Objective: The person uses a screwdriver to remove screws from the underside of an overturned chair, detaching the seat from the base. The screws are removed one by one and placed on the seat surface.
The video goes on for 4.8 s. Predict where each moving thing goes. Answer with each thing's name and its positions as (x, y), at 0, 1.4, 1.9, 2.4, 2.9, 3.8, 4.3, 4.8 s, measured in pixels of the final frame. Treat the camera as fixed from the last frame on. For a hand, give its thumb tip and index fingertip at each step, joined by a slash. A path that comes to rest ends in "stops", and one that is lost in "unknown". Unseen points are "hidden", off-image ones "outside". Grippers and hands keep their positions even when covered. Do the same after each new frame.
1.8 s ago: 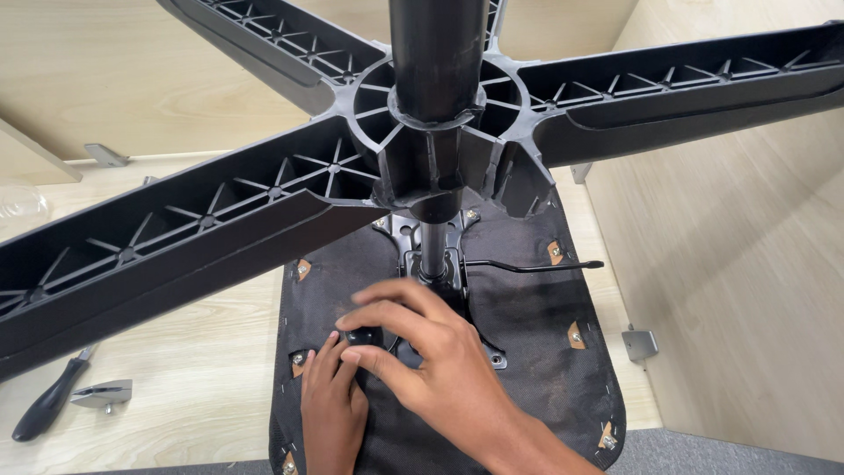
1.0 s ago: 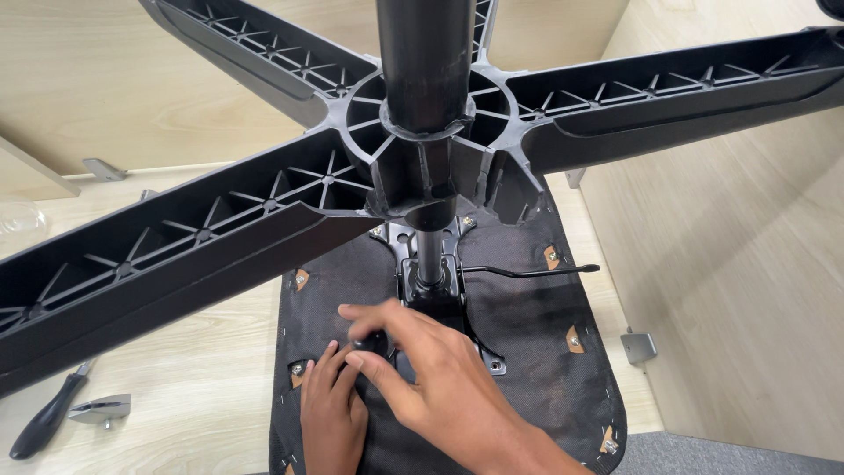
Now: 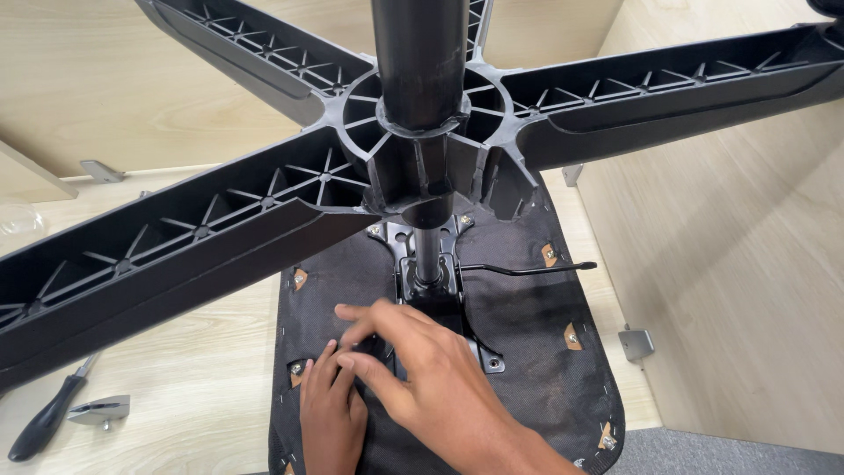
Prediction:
black-handled screwdriver: (371, 347) (346, 353) (355, 371) (346, 355) (355, 367) (341, 366) (349, 325) (355, 346)
left hand: (347, 384)/(353, 354) (353, 380)/(355, 353) (363, 375)/(357, 352) (350, 382)/(355, 356) (358, 373)/(349, 352) (369, 371)/(356, 349) (352, 384)/(356, 354) (349, 382)/(352, 354)
right hand: (346, 358)/(356, 344) (349, 365)/(325, 341) (328, 394)/(334, 356) (366, 369)/(323, 338) (340, 381)/(333, 355) (343, 382)/(315, 351) (357, 358)/(323, 336) (348, 365)/(337, 339)

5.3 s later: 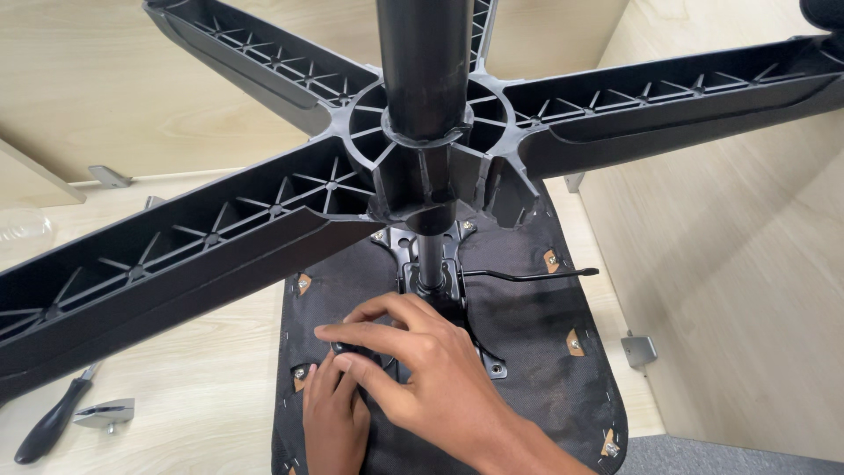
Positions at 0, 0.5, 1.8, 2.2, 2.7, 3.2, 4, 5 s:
black-handled screwdriver: (353, 351) (356, 350) (360, 351) (361, 354) (363, 357) (361, 366) (369, 378) (367, 381)
left hand: (351, 386)/(357, 358) (352, 385)/(360, 360) (353, 383)/(359, 358) (358, 368)/(352, 346) (353, 353)/(346, 321) stops
right hand: (347, 364)/(327, 338) (346, 356)/(329, 341) (345, 369)/(330, 332) (354, 368)/(343, 342) (353, 376)/(354, 341) (351, 379)/(343, 349) (352, 396)/(351, 365) (355, 390)/(340, 367)

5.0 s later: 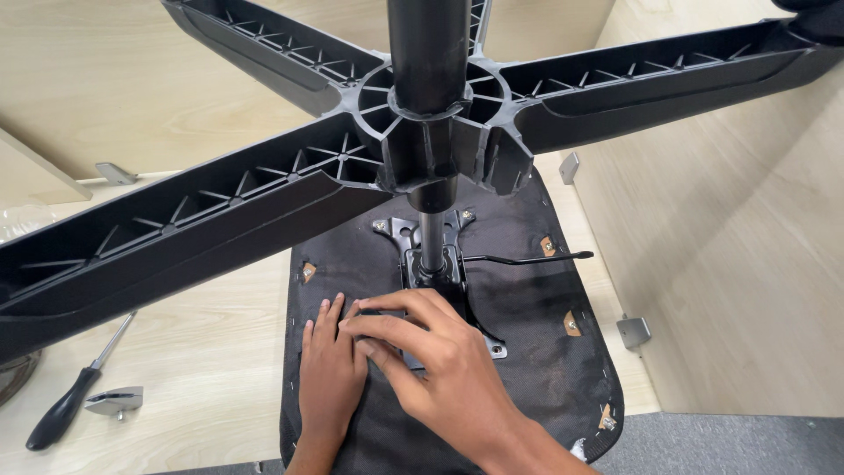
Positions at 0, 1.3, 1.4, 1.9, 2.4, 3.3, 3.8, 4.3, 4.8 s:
right hand: (364, 350)/(350, 329) (366, 356)/(361, 324) (359, 357)/(363, 332) (363, 360)/(358, 327) (370, 349)/(355, 306) (368, 353)/(353, 326) (360, 360)/(359, 323) (368, 352)/(366, 325) (365, 356)/(373, 320)

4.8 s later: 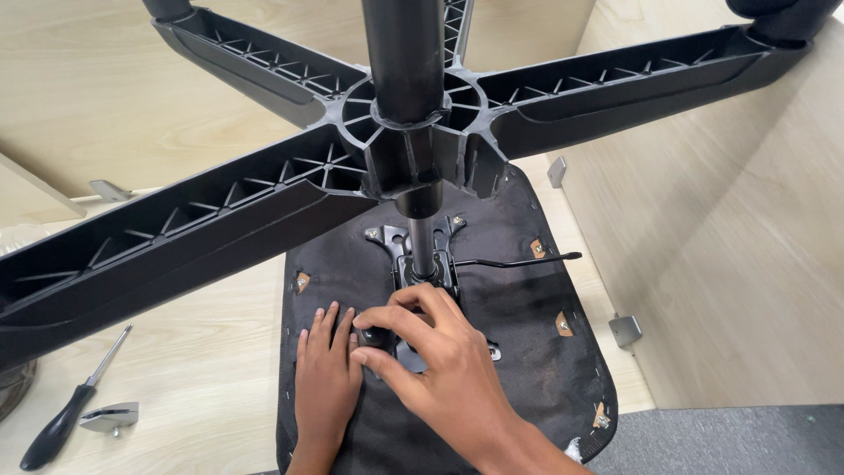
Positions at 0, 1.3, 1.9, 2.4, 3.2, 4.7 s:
black-handled screwdriver: (374, 338) (365, 334) (368, 335) (370, 334) (373, 332) (424, 292)
left hand: (354, 339)/(348, 310) (352, 338)/(345, 314) (351, 342)/(347, 312) (354, 339)/(348, 313) (352, 339)/(348, 312) (392, 371)/(378, 367)
right hand: (358, 357)/(365, 322) (366, 344)/(344, 312) (350, 351)/(356, 320) (358, 346)/(351, 318) (356, 347)/(359, 315) (410, 295)/(414, 263)

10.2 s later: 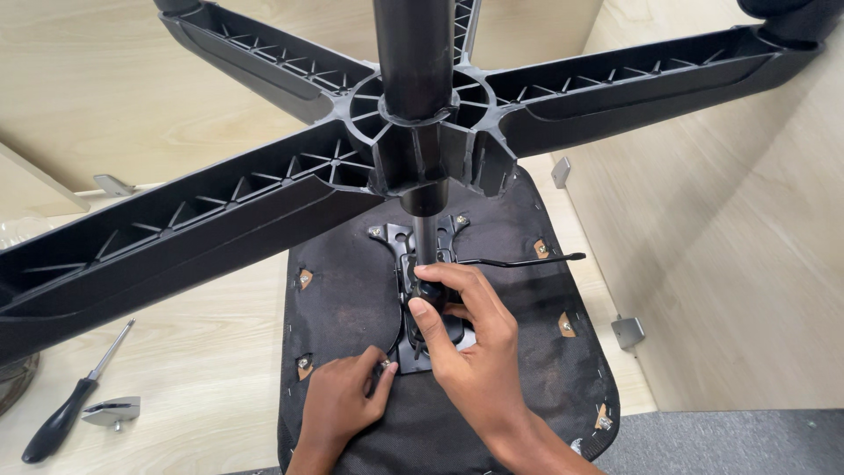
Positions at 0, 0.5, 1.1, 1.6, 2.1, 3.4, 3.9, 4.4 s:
black-handled screwdriver: (429, 297) (405, 314) (399, 321) (381, 330) (353, 373) (378, 341) (366, 326) (366, 335)
right hand: (414, 303)/(420, 272) (393, 323)/(396, 292) (384, 334)/(388, 301) (375, 338)/(364, 314) (343, 385)/(329, 362) (355, 351)/(357, 324) (370, 343)/(353, 311) (351, 360)/(345, 326)

